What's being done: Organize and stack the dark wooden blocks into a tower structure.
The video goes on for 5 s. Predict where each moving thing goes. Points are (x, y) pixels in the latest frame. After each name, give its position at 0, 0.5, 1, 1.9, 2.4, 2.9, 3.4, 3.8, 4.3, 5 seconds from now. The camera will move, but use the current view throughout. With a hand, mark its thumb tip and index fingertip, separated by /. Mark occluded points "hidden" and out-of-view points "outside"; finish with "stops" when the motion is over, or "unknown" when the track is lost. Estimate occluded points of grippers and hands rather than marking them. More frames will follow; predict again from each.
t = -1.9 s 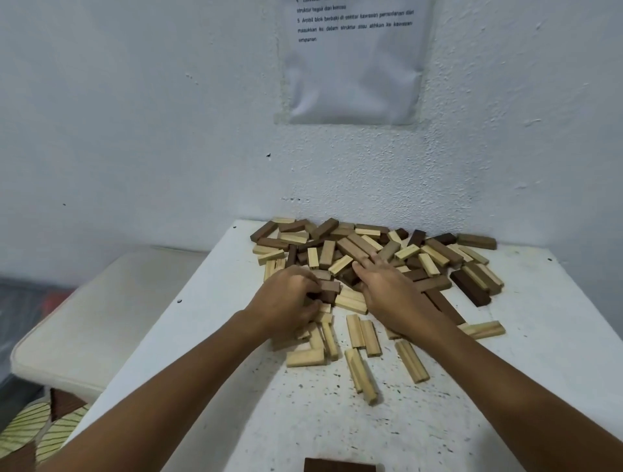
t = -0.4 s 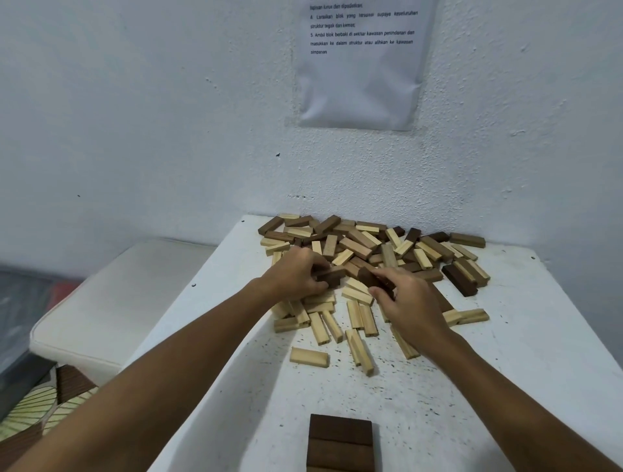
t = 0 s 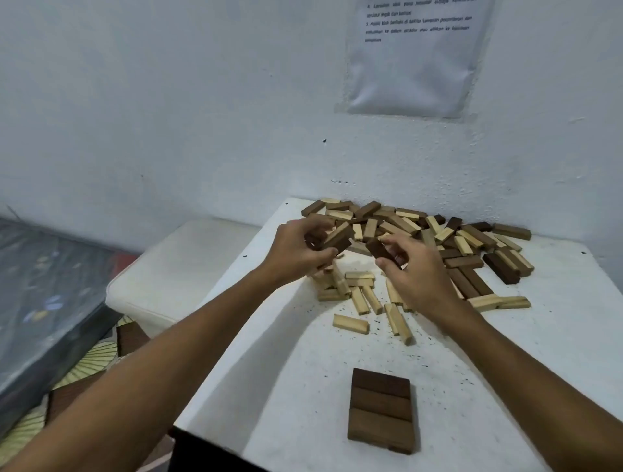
medium brown wooden block: (335, 235) (251, 329) (239, 358) (239, 360) (242, 358) (242, 359) (244, 357) (274, 337) (356, 355) (357, 374)
dark brown wooden block: (341, 243) (262, 326) (254, 359) (258, 360) (258, 357) (259, 357) (260, 355) (292, 338) (375, 360) (376, 380)
dark brown wooden block: (382, 252) (300, 328) (283, 352) (283, 352) (277, 352) (277, 350) (277, 351) (308, 335) (394, 361) (396, 382)
left hand: (334, 253)/(335, 230) (251, 346)/(256, 334) (236, 395)/(243, 335) (251, 405)/(245, 328) (253, 404)/(244, 326) (252, 408)/(243, 325) (252, 402)/(237, 321) (282, 382)/(273, 299) (379, 418)/(374, 321) (388, 447)/(378, 341)
right hand: (378, 256)/(379, 235) (281, 333)/(269, 302) (262, 377)/(256, 330) (273, 383)/(260, 331) (258, 387)/(257, 344) (259, 387)/(253, 333) (264, 392)/(247, 319) (295, 378)/(281, 300) (390, 420)/(377, 319) (393, 442)/(381, 337)

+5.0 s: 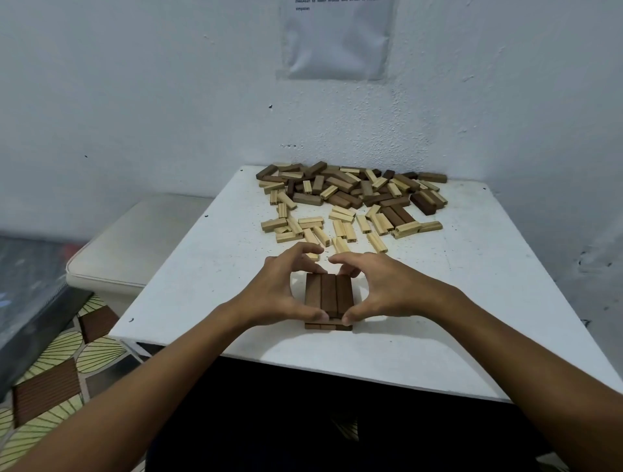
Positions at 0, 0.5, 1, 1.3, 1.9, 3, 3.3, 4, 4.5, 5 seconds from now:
reddish brown wooden block: hidden hidden hidden hidden hidden (389, 217) (370, 201) (342, 216) (252, 240) (214, 266)
grayish tan wooden block: hidden hidden hidden hidden hidden hidden hidden (359, 199) (266, 228) (230, 261)
reddish brown wooden block: hidden hidden hidden hidden hidden (399, 200) (386, 194) (377, 202) (286, 221) (247, 257)
left hand: (332, 316)/(323, 252) (330, 318)/(324, 254) (330, 320)/(324, 255) (329, 324)/(323, 254) (339, 240)/(335, 226) (398, 226)/(392, 213) (378, 211)/(375, 182) (350, 227)/(350, 195) (261, 252)/(255, 228) (224, 275)/(217, 262)
right hand: (338, 317)/(326, 250) (337, 319)/(325, 254) (336, 319)/(326, 255) (337, 320)/(326, 253) (370, 237)/(368, 216) (411, 211)/(404, 195) (382, 197)/(388, 188) (363, 207)/(363, 199) (279, 230)/(274, 226) (241, 270)/(235, 262)

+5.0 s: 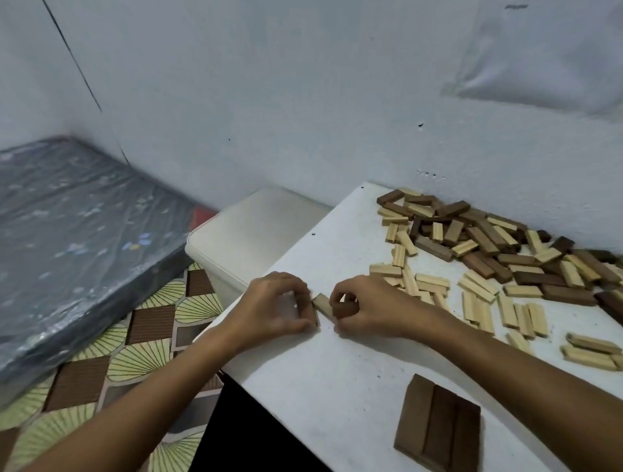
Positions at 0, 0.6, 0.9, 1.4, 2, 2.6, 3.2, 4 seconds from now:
reddish brown wooden block: (307, 308) (314, 307) (323, 308) (337, 307) stops
grayish tan wooden block: (325, 308) (337, 309) (337, 308) (337, 294) stops
reddish brown wooden block: (345, 308) (355, 311) (353, 309) (338, 282) stops
left hand: (314, 325)/(311, 302) (335, 324)/(330, 288) (358, 333)/(330, 280) (325, 315)/(347, 254) (301, 249)/(311, 238) (301, 251)/(312, 240) (297, 258)/(313, 250) (304, 256)/(318, 247)
right hand: (334, 324)/(330, 308) (338, 289)/(338, 279) (353, 302)/(346, 288) (348, 303)/(367, 311) (378, 239)/(360, 244) (376, 238)/(363, 245) (382, 242)/(364, 277) (359, 250)/(355, 290)

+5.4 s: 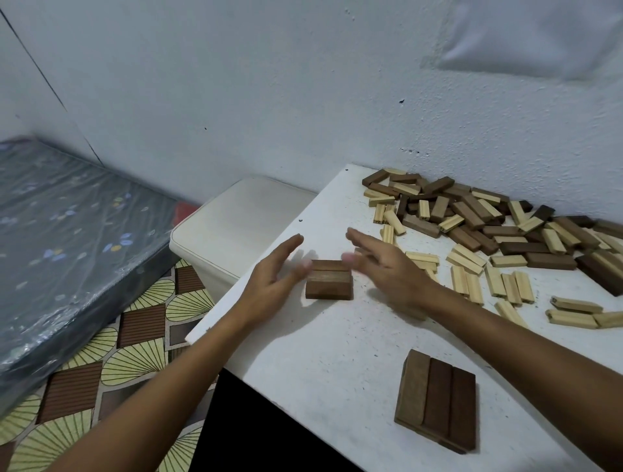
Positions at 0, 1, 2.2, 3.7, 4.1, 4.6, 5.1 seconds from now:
reddish brown wooden block: (329, 290) (329, 291) (331, 291) (441, 411) stops
grayish tan wooden block: (329, 276) (327, 276) (330, 277) (446, 392) stops
reddish brown wooden block: (330, 266) (326, 266) (329, 266) (447, 370) stops
left hand: (314, 263)/(306, 237) (289, 236)/(301, 229) (323, 300)/(315, 240) (434, 419)/(434, 335) (397, 332)/(415, 320) (408, 346)/(460, 377) (406, 348)/(429, 330)
right hand: (338, 255)/(347, 225) (340, 227)/(340, 225) (340, 299)/(336, 227) (458, 432)/(471, 334) (546, 416)/(476, 342) (516, 388)/(459, 380) (501, 385)/(460, 378)

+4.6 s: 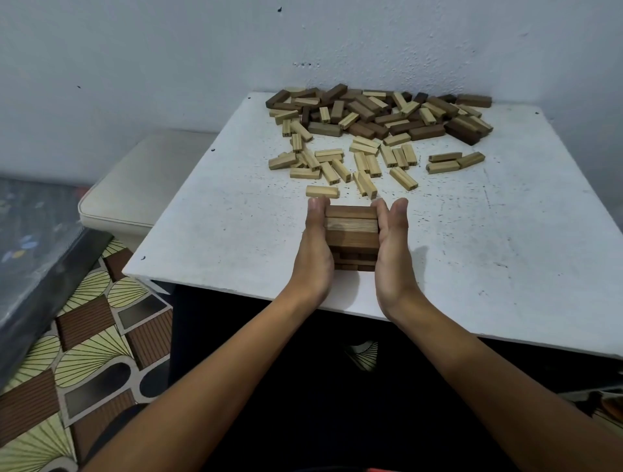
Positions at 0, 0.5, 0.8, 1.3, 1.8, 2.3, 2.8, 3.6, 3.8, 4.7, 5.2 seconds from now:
stack of dark wooden blocks: (353, 263) (353, 263) (353, 263) (353, 263) (351, 260) (299, 251) (220, 244) (195, 243) stops
reddish brown wooden block: (352, 240) (352, 240) (352, 240) (352, 240) (351, 242) (298, 232) (214, 226) (187, 226) stops
grayish tan wooden block: (352, 225) (352, 225) (352, 225) (352, 225) (351, 226) (296, 217) (210, 212) (184, 213) stops
reddish brown wooden block: (351, 212) (351, 212) (351, 212) (351, 212) (351, 212) (296, 204) (209, 201) (181, 202) stops
left hand: (314, 196)/(356, 205) (310, 192)/(336, 192) (309, 193)/(330, 193) (336, 275)/(318, 180) (338, 271)/(319, 178) (289, 263)/(264, 179) (209, 261)/(172, 187) (145, 207)/(157, 182) (181, 157)/(192, 149) (356, 119)/(347, 98) (332, 121)/(339, 118)
right hand: (392, 197)/(353, 204) (384, 200)/(353, 203) (394, 198)/(354, 205) (374, 277)/(398, 177) (361, 275)/(393, 171) (313, 263)/(327, 168) (237, 250)/(235, 162) (221, 227)/(210, 167) (241, 186)/(236, 139) (375, 117)/(378, 91) (369, 120)/(360, 108)

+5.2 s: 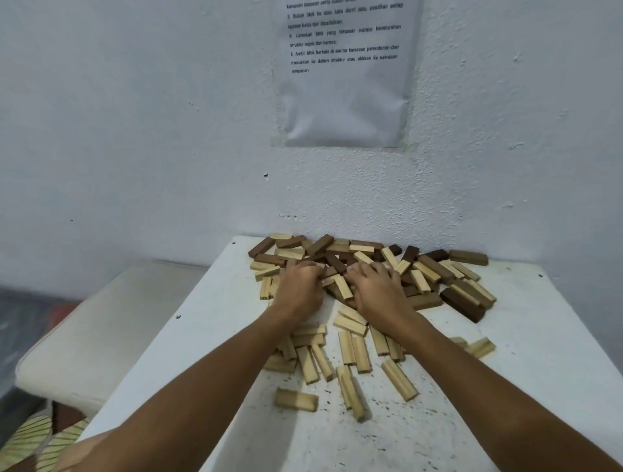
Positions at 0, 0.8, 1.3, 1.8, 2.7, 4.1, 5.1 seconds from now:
brown wooden block: hidden (312, 412) outside outside outside outside outside
tan brown wooden block: hidden (360, 435) outside outside outside outside (68, 470)
brown wooden block: hidden (379, 432) outside outside outside outside (96, 456)
left hand: (316, 283)/(324, 277) (318, 424)/(328, 405) outside outside outside/(266, 445) outside/(276, 456) outside/(68, 403)
right hand: (356, 284)/(346, 266) (352, 440)/(353, 387) outside outside outside/(279, 450) outside/(272, 464) outside/(72, 395)

